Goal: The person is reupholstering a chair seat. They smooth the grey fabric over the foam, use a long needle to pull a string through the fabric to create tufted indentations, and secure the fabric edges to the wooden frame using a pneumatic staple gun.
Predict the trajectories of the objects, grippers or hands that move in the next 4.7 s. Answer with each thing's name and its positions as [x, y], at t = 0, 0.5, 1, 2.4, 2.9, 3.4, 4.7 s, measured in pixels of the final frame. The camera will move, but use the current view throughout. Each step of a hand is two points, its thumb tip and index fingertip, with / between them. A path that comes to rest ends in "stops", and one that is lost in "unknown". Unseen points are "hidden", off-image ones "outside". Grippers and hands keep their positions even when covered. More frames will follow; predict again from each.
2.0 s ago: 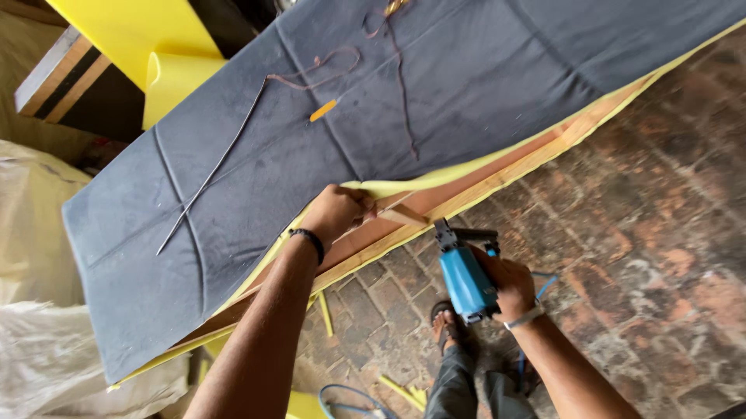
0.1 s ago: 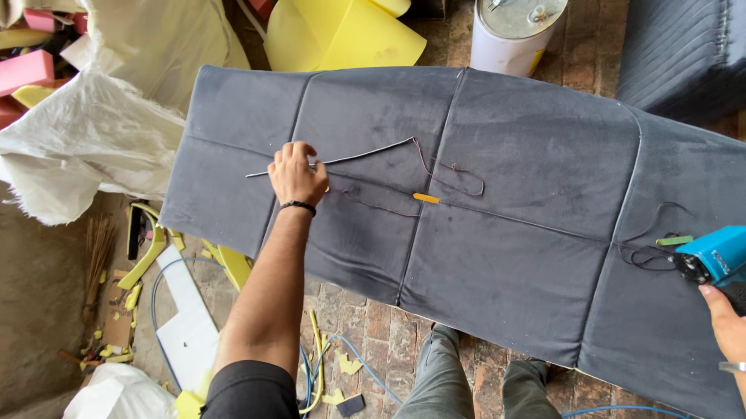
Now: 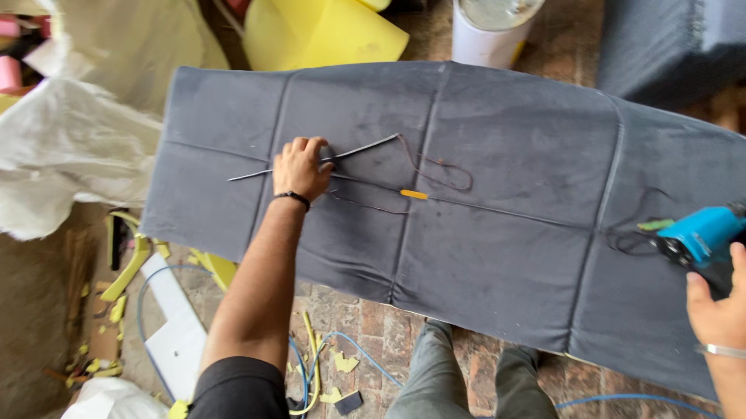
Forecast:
blue pneumatic staple gun: [705, 239] outside stops
long upholstery needle with string: [317, 161] [640, 110] outside [737, 199] outside hidden hidden
gold oblong button with thread: [656, 223] [656, 223] hidden hidden hidden hidden [499, 153]
grey foam-backed fabric cover: [420, 196] [420, 196] [420, 196] [431, 202] [444, 212] [462, 216] [462, 216]
left hand: [321, 163]/[317, 149] [516, 138]/[537, 124] [617, 303]/[604, 284] [578, 265]/[569, 265] [588, 269]/[577, 267] [555, 361]/[554, 381] [491, 148]/[497, 147]
right hand: [690, 276]/[715, 267] [583, 274]/[602, 243] [664, 225]/[687, 221] [634, 205]/[655, 207] [602, 230]/[612, 231] [602, 238]/[607, 233] [605, 233]/[601, 226]

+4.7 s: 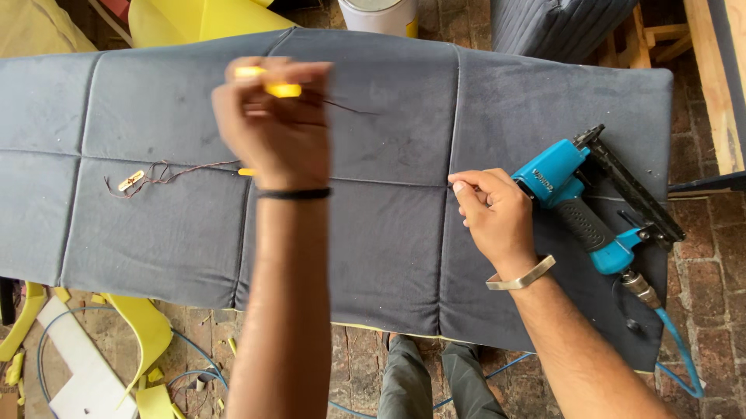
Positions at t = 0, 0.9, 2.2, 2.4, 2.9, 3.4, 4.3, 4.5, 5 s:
long upholstery needle with string: hidden hidden hidden hidden hidden [274, 184] [279, 161] stops
gold oblong button with thread: [270, 84] [439, 203] [476, 188] [476, 189] [468, 190] [461, 192] [449, 185] [447, 183] [442, 183]
left hand: [253, 76]/[262, 74] [436, 198]/[431, 201] [376, 316]/[375, 312] [396, 306]/[395, 301] [373, 334]/[374, 320] [284, 196]/[297, 186] [420, 275]/[418, 267] [421, 264]/[419, 257] [431, 274]/[425, 266]
right hand: [455, 184]/[452, 178] [471, 203]/[463, 182] [465, 186]/[472, 176] [460, 187]/[468, 174] [451, 193]/[449, 179] [466, 193]/[456, 176] [460, 181]/[456, 168] [461, 181]/[456, 169] [455, 182]/[453, 174]

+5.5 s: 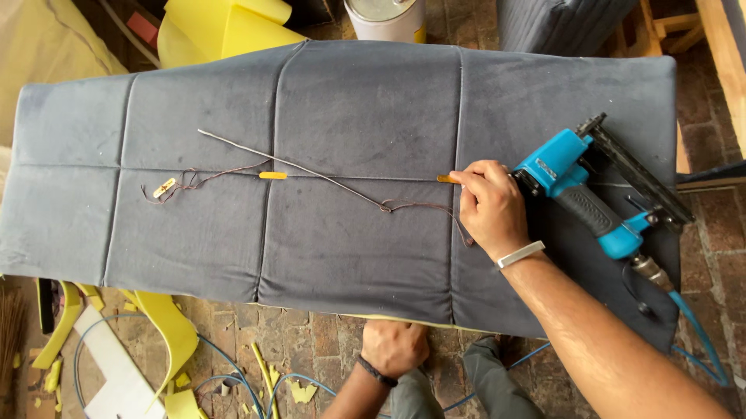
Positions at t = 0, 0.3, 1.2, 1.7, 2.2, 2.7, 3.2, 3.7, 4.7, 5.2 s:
blue pneumatic staple gun: [589, 190] [589, 190] [589, 190] [577, 180] [476, 409] [440, 342] [439, 349] [438, 340] [380, 222] [364, 158]
left hand: [419, 324]/[425, 314] [441, 320]/[444, 314] [443, 323]/[460, 310] [438, 297]/[457, 294] [437, 285]/[448, 290] [439, 288]/[444, 296] [437, 288]/[444, 296] [438, 287]/[446, 293] [213, 357]/[220, 350] [79, 250]/[74, 229]
right hand: [466, 181]/[455, 175] [467, 185]/[454, 175] [429, 215]/[452, 183] [551, 213]/[615, 159] outside/[479, 405] [433, 335]/[440, 326] [430, 342]/[436, 336] [445, 336]/[440, 330] [361, 259]/[372, 232] [256, 166]/[256, 152]

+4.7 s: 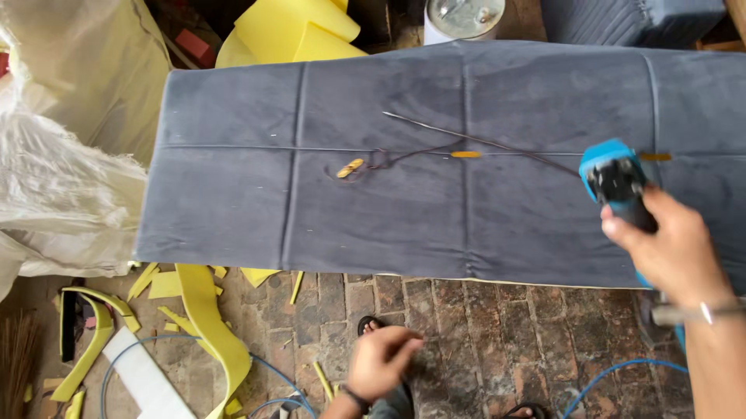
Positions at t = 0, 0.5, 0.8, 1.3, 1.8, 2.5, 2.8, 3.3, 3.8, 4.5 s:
blue pneumatic staple gun: [618, 186] [122, 36] stops
long upholstery needle with string: [484, 142] [474, 137] [443, 113] [412, 119] [398, 95] [382, 84] [368, 71] [412, 87] [375, 49] [351, 42]
grey foam-backed fabric cover: [466, 157] [466, 157] [466, 157] [474, 139] [472, 139] [479, 155] [471, 155] [478, 164] [469, 161] [464, 162]
left hand: [424, 341]/[422, 335] [277, 227]/[272, 206] [270, 233]/[270, 219] [249, 243]/[268, 245] [264, 243]/[268, 238] [259, 239]/[271, 237] [257, 236]/[273, 228] [256, 255]/[286, 218] [261, 211]/[292, 176] [261, 237]/[281, 210]
right hand: [610, 222]/[618, 195] [448, 143]/[454, 128] [405, 99]/[404, 97] [333, 132]/[315, 139] [312, 130]/[311, 140] [289, 144]/[301, 148] [284, 144]/[297, 146] [322, 140]/[312, 147] [294, 137]/[296, 143] [279, 131]/[288, 134]

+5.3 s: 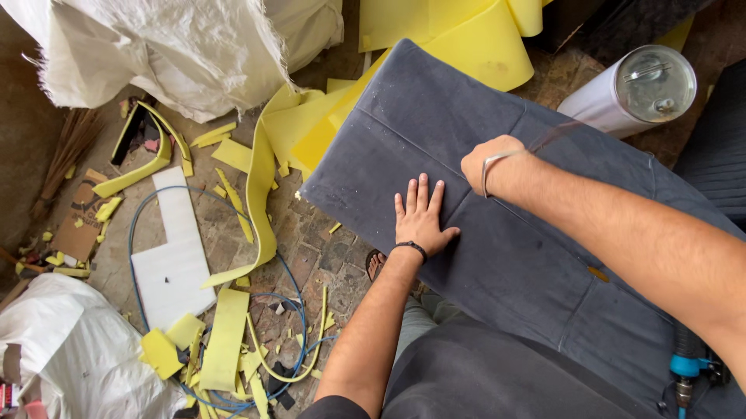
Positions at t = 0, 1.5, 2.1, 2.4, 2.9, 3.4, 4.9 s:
long upholstery needle with string: [536, 143] [543, 261] [588, 254] [571, 246] [567, 221] [546, 250] [560, 74]
grey foam-backed fabric cover: [594, 275] [594, 275] [594, 275] [594, 275] [594, 275] [603, 268] [635, 219]
left hand: [458, 229]/[438, 179] [454, 244]/[443, 186] [452, 247]/[443, 191] [452, 247]/[446, 189] [412, 270]/[453, 215] [449, 223]/[452, 223] [497, 164]/[508, 163]
right hand: [485, 174]/[487, 174] [492, 204]/[493, 200] [509, 198]/[500, 189] [493, 200]/[493, 199] [465, 209]/[455, 203] [495, 211]/[494, 217] [507, 140]/[516, 138]

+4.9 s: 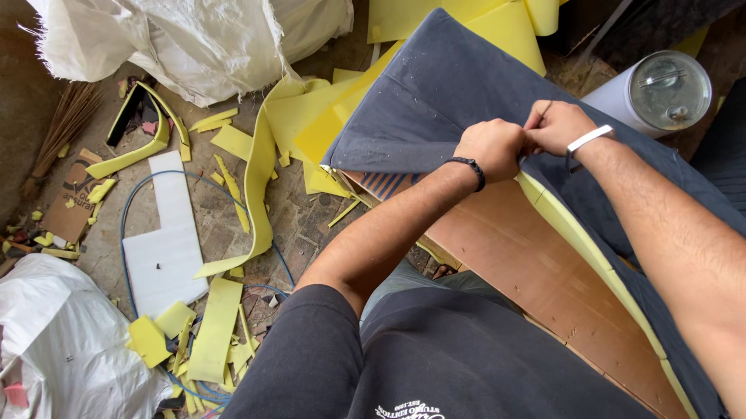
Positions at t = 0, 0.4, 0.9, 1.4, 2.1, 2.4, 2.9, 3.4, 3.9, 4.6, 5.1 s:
long upholstery needle with string: [583, 64] [580, 105] [554, 142] [550, 133] [521, 134] [521, 134] [521, 134] [521, 134] [521, 134] [528, 115] [515, 121]
grey foam-backed fabric cover: [653, 221] [645, 224] [621, 261] [621, 261] [571, 254] [565, 264] [584, 258] [601, 273] [599, 282] [615, 264] [615, 264]
left hand: [512, 156]/[524, 156] [478, 211]/[481, 212] [397, 233]/[428, 211] [312, 169]/[332, 145] [315, 178]/[321, 157] [309, 192]/[308, 175] [314, 182]/[318, 170] [392, 225]/[401, 216] [387, 243]/[386, 226] [455, 193]/[476, 156] [454, 195]/[474, 158]
right hand: [521, 133]/[530, 132] [504, 169]/[507, 166] [501, 167]/[504, 164] [477, 175]/[504, 170] [329, 186]/[344, 173] [324, 198]/[330, 188] [399, 251]/[403, 230] [419, 253]/[430, 245] [409, 271]/[413, 261] [487, 152]/[522, 141] [507, 132]/[510, 133]

